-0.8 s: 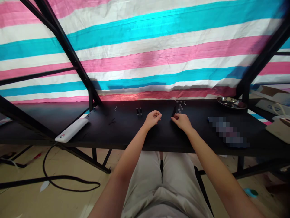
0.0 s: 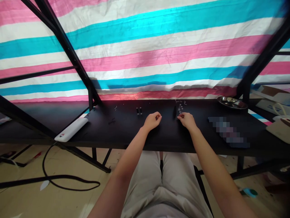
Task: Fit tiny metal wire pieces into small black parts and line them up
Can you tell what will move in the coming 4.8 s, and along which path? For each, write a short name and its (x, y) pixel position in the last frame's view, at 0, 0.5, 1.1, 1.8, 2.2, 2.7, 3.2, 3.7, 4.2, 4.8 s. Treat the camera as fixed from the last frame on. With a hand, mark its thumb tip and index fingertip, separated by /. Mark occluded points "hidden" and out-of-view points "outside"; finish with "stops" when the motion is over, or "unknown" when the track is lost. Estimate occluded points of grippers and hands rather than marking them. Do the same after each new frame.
small black cylindrical part: (140, 110) (140, 110) (140, 110) (156, 110) (164, 115) (157, 112) (155, 111) (171, 115) (175, 116) (175, 117)
small silvery insert: (141, 113) (141, 113) (149, 112) (159, 110) (167, 116) (165, 114) (165, 115) (181, 114) (183, 116) (182, 116)
left hand: (161, 118)/(161, 119) (161, 118)/(161, 119) (149, 114)/(143, 105) (154, 110)/(155, 110) (164, 114)/(163, 115) (159, 109)/(158, 112) (159, 109)/(156, 111) (173, 117)/(171, 115) (176, 120)/(175, 119) (177, 122)/(173, 120)
right hand: (178, 117)/(178, 117) (180, 116)/(181, 116) (180, 110)/(185, 110) (173, 114)/(175, 113) (168, 116)/(167, 117) (168, 117)/(168, 118) (167, 119)/(167, 118) (180, 116)/(181, 116) (181, 117)/(182, 119) (181, 118)/(183, 119)

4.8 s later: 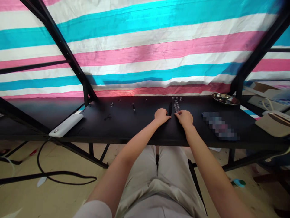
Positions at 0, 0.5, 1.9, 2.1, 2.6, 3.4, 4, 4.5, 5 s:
small black cylindrical part: (134, 107) (133, 106) (159, 112) (159, 112) (157, 110) (169, 112) stops
small silvery insert: (134, 110) (134, 110) (162, 114) (161, 114) (160, 112) (177, 113) stops
left hand: (171, 118)/(168, 116) (133, 107)/(134, 97) (160, 111)/(159, 110) (158, 110)/(157, 110) (156, 108)/(154, 109) (170, 117)/(170, 115) (171, 119)/(169, 118) (170, 121)/(166, 118) (165, 118)/(164, 118)
right hand: (175, 113)/(177, 114) (179, 111)/(182, 108) (163, 116)/(162, 115) (163, 116)/(162, 115) (163, 116)/(162, 114) (177, 115)/(178, 116) (176, 116)/(178, 117) stops

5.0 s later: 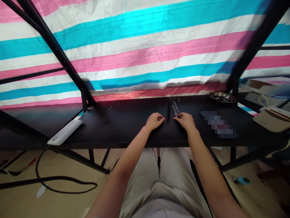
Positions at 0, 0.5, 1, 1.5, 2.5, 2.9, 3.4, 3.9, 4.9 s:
small black cylindrical part: (169, 115) (169, 115) (168, 115) (163, 112) (163, 115) (164, 115) (160, 116) (136, 107) (133, 108)
small silvery insert: (176, 116) (176, 115) (176, 115) (169, 113) (167, 117) (167, 116) (163, 117) hidden hidden
left hand: (164, 119)/(163, 119) (167, 119)/(169, 112) (167, 118)/(168, 115) (161, 111)/(161, 111) (162, 113)/(163, 114) (165, 115)/(165, 114) (164, 118)/(164, 116) (137, 110)/(137, 109) (136, 113)/(133, 112)
right hand: (174, 118)/(177, 116) (174, 117)/(178, 117) (174, 117)/(177, 117) (169, 117)/(169, 117) (165, 118)/(166, 117) (166, 117)/(167, 118) (164, 119)/(162, 118) (165, 118)/(161, 114) (177, 113)/(175, 111)

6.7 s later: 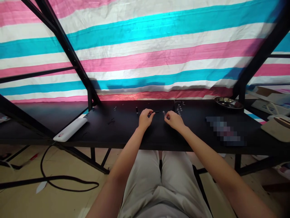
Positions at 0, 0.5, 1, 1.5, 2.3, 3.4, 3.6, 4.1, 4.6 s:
small black cylindrical part: (156, 112) (155, 111) (156, 112) (158, 115) (141, 107) (140, 109) (140, 110) (140, 109) hidden
small silvery insert: (164, 113) (160, 113) (160, 115) (160, 116) (142, 110) (140, 112) (140, 112) (140, 112) hidden
left hand: (154, 113)/(153, 112) (153, 112)/(152, 111) (154, 113)/(155, 111) (157, 116)/(158, 115) (141, 105)/(141, 105) (140, 108)/(139, 107) (140, 108)/(140, 108) (140, 108)/(139, 108) (150, 101)/(150, 99)
right hand: (166, 117)/(166, 118) (162, 117)/(162, 117) (162, 117)/(162, 117) (161, 118)/(162, 118) (159, 118)/(158, 118) (159, 118)/(158, 119) (159, 118)/(158, 118) (160, 118)/(158, 118) (165, 112)/(163, 112)

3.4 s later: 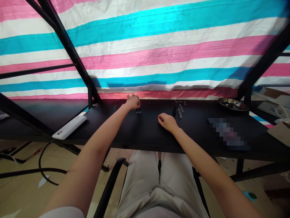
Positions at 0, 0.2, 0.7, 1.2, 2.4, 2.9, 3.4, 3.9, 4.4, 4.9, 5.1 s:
small black cylindrical part: hidden hidden hidden hidden (170, 115) (159, 115) (159, 114) (158, 112) stops
small silvery insert: hidden hidden hidden hidden (182, 117) (181, 116) (180, 116) (166, 112) (162, 113) stops
left hand: (140, 107)/(139, 107) (140, 107)/(140, 107) (140, 108)/(139, 107) (150, 101)/(151, 99) (169, 116)/(169, 116) (158, 115)/(157, 115) (157, 115)/(157, 114) (155, 113)/(155, 112) stops
right hand: (159, 119)/(158, 119) (160, 119)/(158, 119) (160, 119)/(158, 119) (165, 113)/(163, 113) (183, 118)/(184, 117) (179, 118)/(182, 117) (180, 118)/(181, 118) (168, 116)/(169, 116) (163, 117)/(163, 117) stops

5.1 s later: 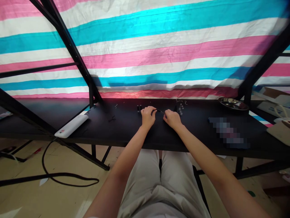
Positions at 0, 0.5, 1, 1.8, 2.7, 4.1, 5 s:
small black cylindrical part: (159, 111) (159, 113) (159, 114) (150, 105) (145, 107) stops
small silvery insert: (163, 112) (163, 113) (163, 115) (150, 109) (145, 110) stops
left hand: (155, 111)/(156, 111) (159, 113)/(159, 113) (160, 114)/(159, 113) (148, 104)/(149, 104) (143, 106)/(145, 105) (171, 115)/(175, 107) (174, 114)/(174, 113)
right hand: (165, 115)/(166, 116) (164, 115)/(165, 116) (164, 115)/(165, 117) (163, 115)/(162, 114) (163, 115)/(162, 115) (193, 108)/(191, 106) (180, 115)/(184, 114)

